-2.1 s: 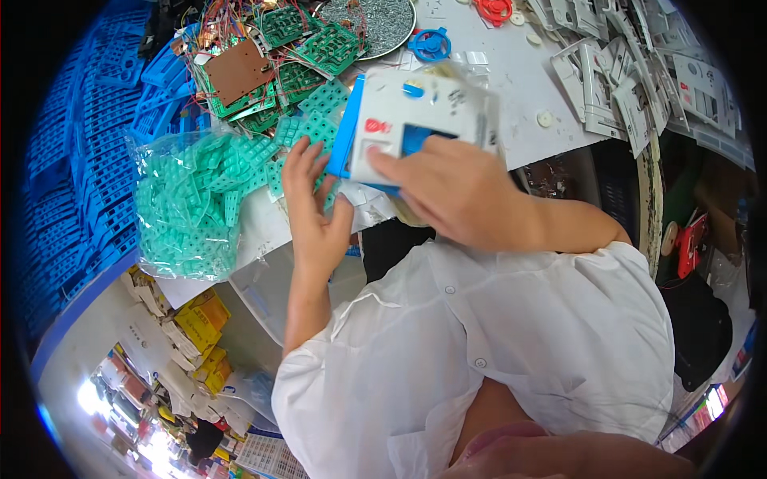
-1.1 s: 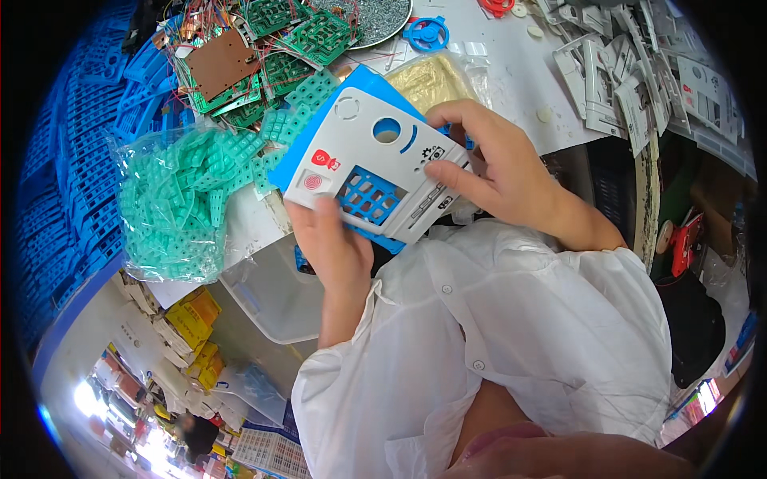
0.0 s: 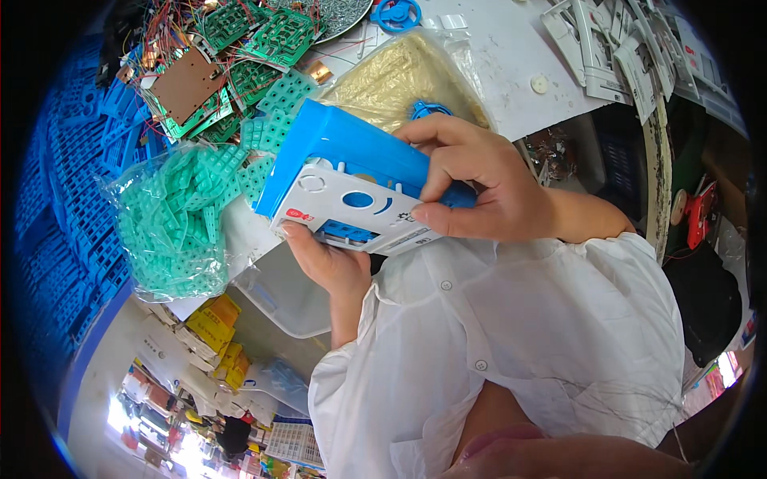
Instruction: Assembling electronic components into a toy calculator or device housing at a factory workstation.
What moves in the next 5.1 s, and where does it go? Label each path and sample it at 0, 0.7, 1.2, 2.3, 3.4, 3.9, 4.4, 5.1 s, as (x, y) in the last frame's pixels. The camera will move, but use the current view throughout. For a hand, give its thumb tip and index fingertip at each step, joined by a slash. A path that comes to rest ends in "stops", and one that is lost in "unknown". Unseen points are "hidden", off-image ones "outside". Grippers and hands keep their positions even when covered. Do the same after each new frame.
blue plastic housing frame: (366, 168) (363, 166) (362, 167) (357, 191) (347, 131) (333, 121) (342, 136) (341, 143)
white printed faceplate: (357, 212) (359, 220) (355, 217) (353, 223) (351, 156) (341, 142) (346, 162) (342, 173)
left hand: (275, 227)/(289, 181) (280, 232)/(288, 192) (277, 225)/(291, 196) (280, 247)/(258, 215) (344, 232)/(313, 187) (346, 222)/(305, 172) (278, 203)/(285, 167) (226, 192)/(245, 154)
right hand: (424, 219)/(435, 207) (419, 226)/(391, 152) (416, 224)/(386, 158) (404, 205)/(370, 147) (405, 141)/(386, 67) (428, 181)/(394, 120) (432, 207)/(402, 134) (447, 226)/(386, 137)

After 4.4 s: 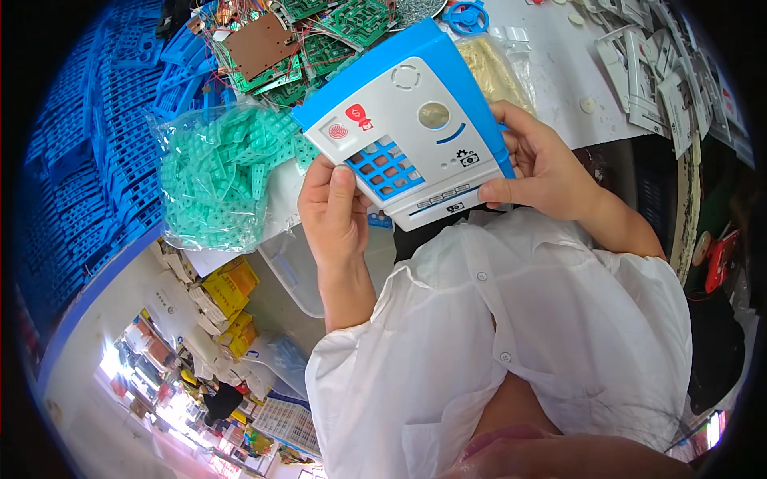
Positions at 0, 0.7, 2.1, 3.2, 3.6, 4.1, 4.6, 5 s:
blue plastic housing frame: (405, 117) (403, 124) (378, 159) (455, 119) (461, 128) (458, 137) (455, 120) (459, 117)
white printed faceplate: (405, 141) (399, 151) (375, 194) (440, 85) (449, 95) (446, 104) (440, 89) (439, 84)
left hand: (334, 167)/(344, 137) (282, 150)/(305, 119) (265, 198)/(269, 146) (418, 158)/(364, 116) (432, 166)/(377, 118) (429, 175)/(381, 129) (419, 166)/(400, 122) (447, 172)/(457, 133)
right hand: (479, 196)/(459, 126) (490, 215)/(446, 125) (482, 219)/(431, 138) (506, 155)/(507, 64) (510, 154)/(500, 90) (510, 166)/(497, 103) (506, 148)/(488, 89) (510, 145)/(504, 94)

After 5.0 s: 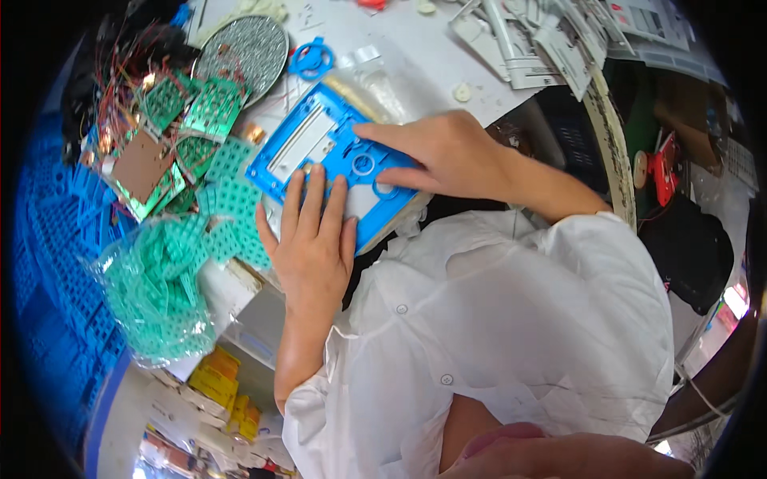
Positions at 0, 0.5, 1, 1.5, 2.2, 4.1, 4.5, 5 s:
blue plastic housing frame: (336, 165) (340, 163) (322, 169) (316, 172) (318, 167) (317, 182) (317, 182) (310, 179)
white printed faceplate: (306, 141) (307, 142) (296, 150) (294, 153) (296, 150) (290, 161) (290, 161) (283, 165)
small white plastic disc: (461, 92) (451, 91) (359, 166) stops
grey electric screwdriver: hidden hidden hidden hidden hidden (352, 43) (493, 46) (512, 88)
left hand: (345, 220)/(340, 180) (351, 221)/(344, 178) (363, 218)/(356, 179) (360, 218)/(361, 174) (357, 209)/(359, 172) (258, 33)/(241, 48) (349, 161)/(343, 160) (364, 183)/(361, 182)
right hand: (394, 170)/(369, 124) (450, 88)/(447, 80) (370, 155)/(371, 146) (367, 156)/(362, 139) (401, 197)/(377, 167) outside (395, 109)/(360, 62) (478, 235)/(402, 158)

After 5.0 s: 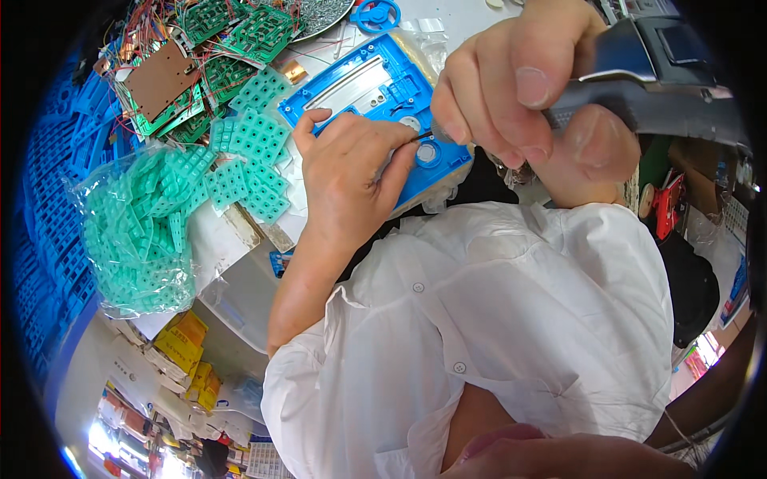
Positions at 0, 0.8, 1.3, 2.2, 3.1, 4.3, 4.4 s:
blue plastic housing frame: (378, 114) (380, 113) (369, 111) (364, 114) (387, 146) stops
grey electric screwdriver: (629, 84) (605, 65) (577, 94) (545, 106) outside stops
green and brown circuit board with wires: (260, 34) (260, 34) (260, 34) (260, 34) (260, 34) (245, 23) (342, 71)
left hand: (409, 145)/(409, 142) (426, 179)/(414, 134) (427, 177)/(411, 135) (428, 171)/(415, 143) (256, 162)/(243, 162) (196, 36)/(191, 11) (308, 130)/(315, 93)
right hand: (608, 186)/(545, 101) (555, 116)/(501, 64) (446, 152)/(440, 113) (443, 161)/(423, 123) unknown

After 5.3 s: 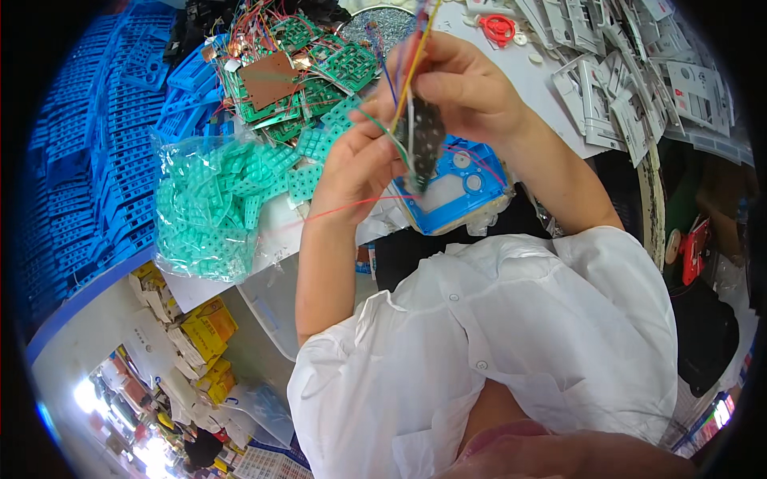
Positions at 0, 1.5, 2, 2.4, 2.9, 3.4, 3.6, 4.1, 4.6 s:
green and brown circuit board with wires: (423, 138) (366, 134) (335, 140) (344, 147) (355, 151) (379, 149) (367, 160) (471, 246) (465, 174)
left hand: (388, 128)/(408, 114) (370, 156)/(362, 128) (331, 150)/(342, 131) (342, 158)/(346, 131) (347, 163)/(339, 130) (375, 166)/(384, 135) (364, 177)/(372, 149) (470, 270)/(467, 240) (334, 158)/(313, 142)
right hand: (428, 83)/(391, 70) (402, 108)/(392, 105) (424, 135)/(427, 134) (474, 259)/(445, 231) (425, 196)/(406, 165) (433, 130)/(434, 138) (507, 169)/(507, 164) (499, 243)/(490, 225) (485, 163)/(484, 163)

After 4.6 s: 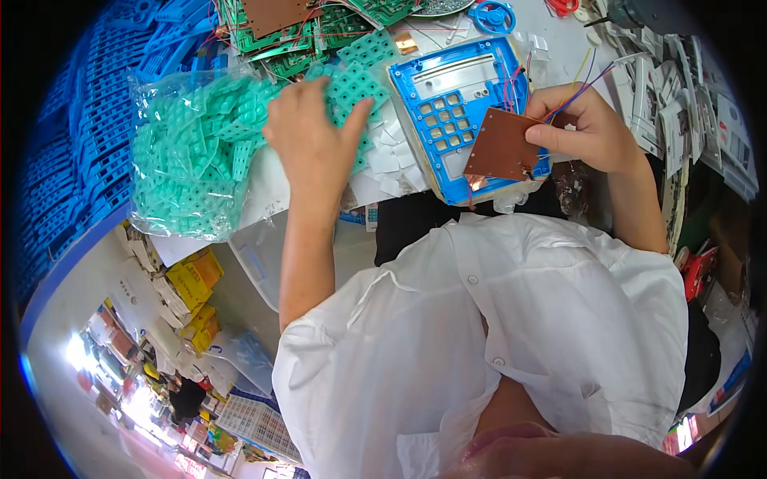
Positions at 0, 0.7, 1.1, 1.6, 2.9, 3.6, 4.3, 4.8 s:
green and brown circuit board with wires: (505, 145) (548, 169) (546, 166) (546, 165) (543, 166) (523, 153) (473, 154) (473, 136)
green rubber keypad: hidden (445, 161) (401, 155) (425, 149) (438, 117) (445, 123) stops
left hand: (344, 103)/(321, 82) (430, 165)/(434, 142) (400, 160)/(390, 137) (428, 150)/(419, 136) (452, 210)/(467, 132) (436, 201)/(434, 126) (441, 217)/(430, 157) (471, 230)/(489, 177)
right hand: (531, 138)/(528, 137) (576, 167)/(576, 163) (575, 167)/(573, 159) (576, 164)/(572, 157) (574, 164)/(572, 158) (553, 152)/(554, 141) (490, 127)/(469, 112) (485, 114)/(473, 113)

